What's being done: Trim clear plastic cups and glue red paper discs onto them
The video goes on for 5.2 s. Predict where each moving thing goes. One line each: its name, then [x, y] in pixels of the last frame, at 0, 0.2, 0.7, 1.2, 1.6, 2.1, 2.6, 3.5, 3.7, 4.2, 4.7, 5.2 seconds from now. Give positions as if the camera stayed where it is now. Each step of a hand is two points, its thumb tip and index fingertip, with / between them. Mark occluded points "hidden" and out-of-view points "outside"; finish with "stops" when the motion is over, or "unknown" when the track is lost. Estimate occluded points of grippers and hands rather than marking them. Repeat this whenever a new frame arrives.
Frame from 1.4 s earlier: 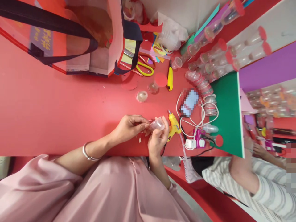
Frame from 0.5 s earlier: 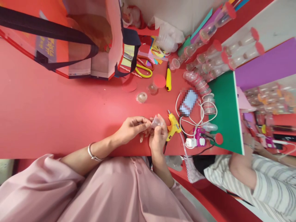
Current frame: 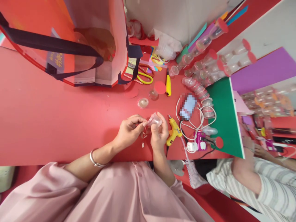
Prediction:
clear plastic cup: [154, 120] [154, 120] [156, 121] [159, 121] [161, 122] [159, 119] [158, 120] [161, 119] [161, 120] [161, 120] [157, 122] [159, 121]
left hand: [149, 123]/[147, 126] [148, 122]/[147, 126] [150, 125]/[149, 127] [155, 126]/[153, 126] [161, 128]/[156, 130] [153, 123]/[151, 125] [153, 124]/[151, 126] [150, 127]/[149, 127] [150, 124]/[151, 126] [153, 125]/[145, 129] [157, 130]/[154, 129] [155, 126]/[156, 128]
right hand: [154, 124]/[157, 114] [155, 123]/[155, 114] [157, 124]/[157, 115] [163, 124]/[160, 114] [163, 123]/[159, 113] [159, 122]/[160, 113] [159, 122]/[159, 114] [167, 120]/[161, 114] [167, 121]/[162, 114] [167, 121]/[161, 113] [160, 124]/[155, 117] [160, 123]/[156, 117]

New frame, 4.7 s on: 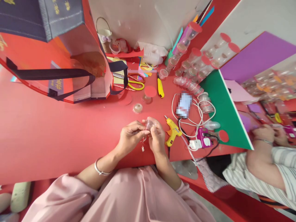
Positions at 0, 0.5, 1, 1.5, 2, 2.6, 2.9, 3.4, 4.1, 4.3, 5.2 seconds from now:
clear plastic cup: [150, 124] [153, 123] [152, 123] [151, 123] [151, 124] [150, 123] [150, 124] [149, 123] [149, 126] [148, 127] [148, 130]
left hand: [150, 132]/[148, 131] [148, 129]/[150, 130] [147, 129]/[149, 131] [147, 130]/[149, 131] [147, 130]/[148, 132] [149, 131]/[147, 128] [149, 131]/[146, 130] [147, 131]/[148, 131] [142, 125]/[141, 126] [145, 126]/[144, 130] [147, 130]/[145, 128]
right hand: [153, 126]/[149, 120] [154, 125]/[151, 120] [153, 125]/[150, 119] [154, 125]/[150, 120] [151, 126]/[149, 120] [153, 126]/[150, 119] [153, 126]/[150, 119] [153, 126]/[147, 120] [155, 127]/[150, 119] [153, 127]/[148, 119] [144, 134]/[151, 123]

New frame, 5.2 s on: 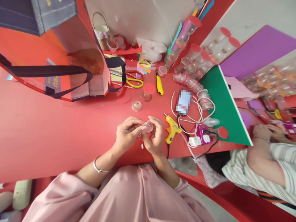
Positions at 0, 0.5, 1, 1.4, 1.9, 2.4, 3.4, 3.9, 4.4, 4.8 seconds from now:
clear plastic cup: [148, 127] [149, 125] [155, 129] [155, 129] [155, 129] [155, 129] [155, 129] [155, 129] [156, 130] [156, 131]
left hand: [146, 127]/[144, 125] [141, 120]/[141, 119] [144, 124]/[142, 117] [147, 127]/[143, 118] [147, 126]/[143, 118] [148, 127]/[144, 118] [148, 129]/[143, 119] [148, 127]/[144, 118] stops
right hand: [143, 131]/[150, 120] [143, 128]/[153, 122] [147, 132]/[161, 127] [148, 131]/[161, 126] [148, 132]/[161, 126] [148, 132]/[159, 126] [147, 132]/[159, 126] [148, 132]/[159, 126] [148, 133]/[161, 126] [151, 135]/[159, 129]

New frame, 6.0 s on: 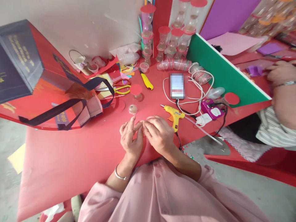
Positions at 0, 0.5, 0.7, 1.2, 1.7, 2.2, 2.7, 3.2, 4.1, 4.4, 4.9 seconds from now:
left hand: [140, 128]/[133, 118] [139, 125]/[129, 115] [140, 126]/[130, 115] [139, 124]/[132, 114] [140, 124]/[133, 115] [140, 124]/[134, 115] [140, 125]/[135, 116] [141, 125]/[136, 116] [143, 125]/[139, 120] [146, 127]/[145, 128] [147, 128]/[146, 127]
right hand: [146, 126]/[142, 123] [146, 124]/[143, 122] [146, 124]/[142, 122] [147, 124]/[144, 124] [147, 124]/[145, 126] [146, 125]/[145, 125] [148, 125]/[147, 126] [148, 125]/[145, 122] [150, 125]/[147, 124] [147, 129]/[145, 128] [148, 127]/[149, 127]

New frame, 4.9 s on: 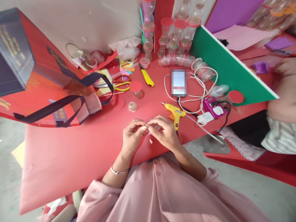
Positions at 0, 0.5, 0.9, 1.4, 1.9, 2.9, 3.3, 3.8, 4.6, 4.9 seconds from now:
clear plastic cup: [153, 128] [156, 123] [154, 125] [148, 123] [147, 126] [153, 120] stops
left hand: [146, 126]/[145, 126] [141, 122]/[141, 128] [148, 127]/[149, 123] [145, 123]/[142, 118] [142, 124]/[138, 120] [146, 124]/[146, 125] [145, 124]/[144, 126] [146, 125]/[146, 127] stops
right hand: [148, 126]/[148, 126] [153, 128]/[156, 113] [146, 137]/[155, 113] [145, 133]/[148, 117] [144, 134]/[147, 122] [151, 125]/[152, 114] stops

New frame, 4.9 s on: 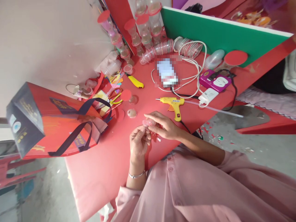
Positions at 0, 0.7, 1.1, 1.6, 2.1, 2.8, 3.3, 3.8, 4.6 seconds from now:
clear plastic cup: [149, 123] [145, 121] [143, 121] [144, 124] [143, 125] [144, 124] [145, 126] [146, 122] [146, 126]
left hand: [144, 128]/[147, 130] [140, 126]/[142, 129] [141, 127]/[142, 130] [139, 129]/[141, 132] [138, 130]/[139, 134] [136, 128]/[143, 133] [141, 130]/[146, 136] [142, 130]/[143, 129] [142, 130]/[146, 134]
right hand: [150, 127]/[143, 116] [145, 125]/[141, 117] [143, 125]/[139, 117] [142, 127]/[138, 119] [141, 125]/[139, 120] [141, 126]/[139, 121] [142, 125]/[139, 124] [143, 122]/[142, 120] [143, 122]/[141, 126]

